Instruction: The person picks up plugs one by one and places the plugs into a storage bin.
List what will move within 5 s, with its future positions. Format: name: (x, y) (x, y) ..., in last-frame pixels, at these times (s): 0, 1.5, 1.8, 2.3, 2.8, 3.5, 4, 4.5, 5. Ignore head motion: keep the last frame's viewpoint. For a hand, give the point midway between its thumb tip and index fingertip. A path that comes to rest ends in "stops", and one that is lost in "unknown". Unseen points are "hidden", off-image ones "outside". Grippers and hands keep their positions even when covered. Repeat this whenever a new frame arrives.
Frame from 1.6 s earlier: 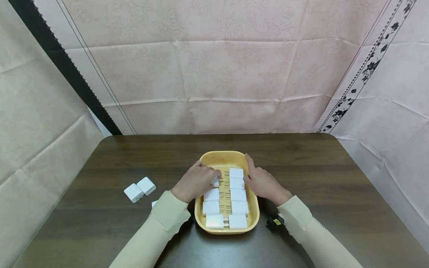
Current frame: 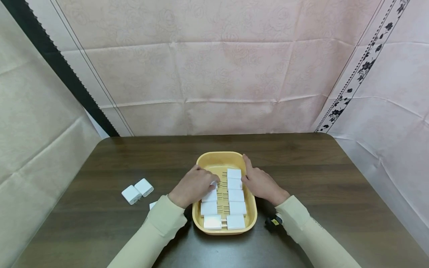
left hand: (215, 185) (208, 184) (203, 180) (187, 181) (175, 199) (167, 205) stops

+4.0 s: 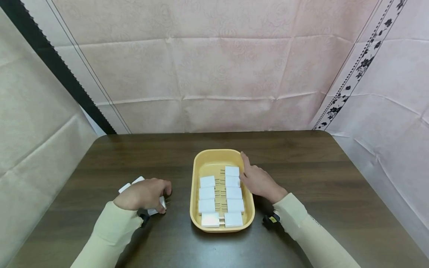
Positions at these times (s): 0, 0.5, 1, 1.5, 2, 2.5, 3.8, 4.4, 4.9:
white plug adapter: (157, 205) (157, 205) (157, 205) (158, 205) (159, 204) (164, 200) (171, 189) (170, 181) (172, 179)
left hand: (165, 205) (165, 206) (164, 206) (164, 207) (165, 204) (169, 200) (176, 191) (175, 183) (179, 180)

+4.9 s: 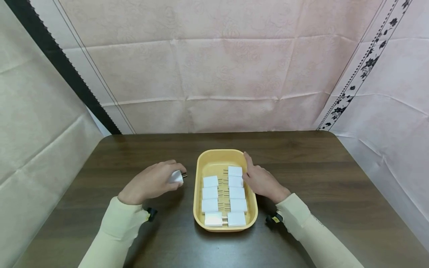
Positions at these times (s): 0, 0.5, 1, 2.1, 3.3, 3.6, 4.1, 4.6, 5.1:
white plug adapter: (176, 178) (179, 176) (183, 174) (195, 172) (206, 173) (207, 173) stops
left hand: (182, 180) (185, 177) (190, 175) (201, 173) (211, 176) (213, 177) (215, 176) stops

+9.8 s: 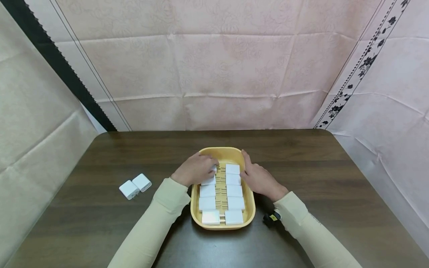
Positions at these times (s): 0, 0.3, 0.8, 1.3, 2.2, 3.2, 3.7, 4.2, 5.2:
left hand: (213, 169) (213, 170) (213, 170) (213, 170) (213, 171) (214, 170) (214, 170) (209, 165) (182, 167)

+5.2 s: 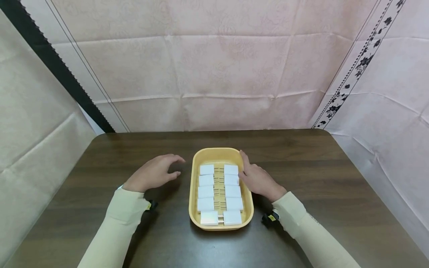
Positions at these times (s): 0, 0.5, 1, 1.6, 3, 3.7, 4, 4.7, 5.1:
white plug adapter: (141, 185) (141, 185) (141, 185) (141, 185) (145, 185) (149, 181) (151, 176) (162, 167) (168, 165)
left hand: (180, 168) (168, 171) (160, 180) (154, 184) (147, 181) (151, 177) (154, 173) (166, 166) (172, 165)

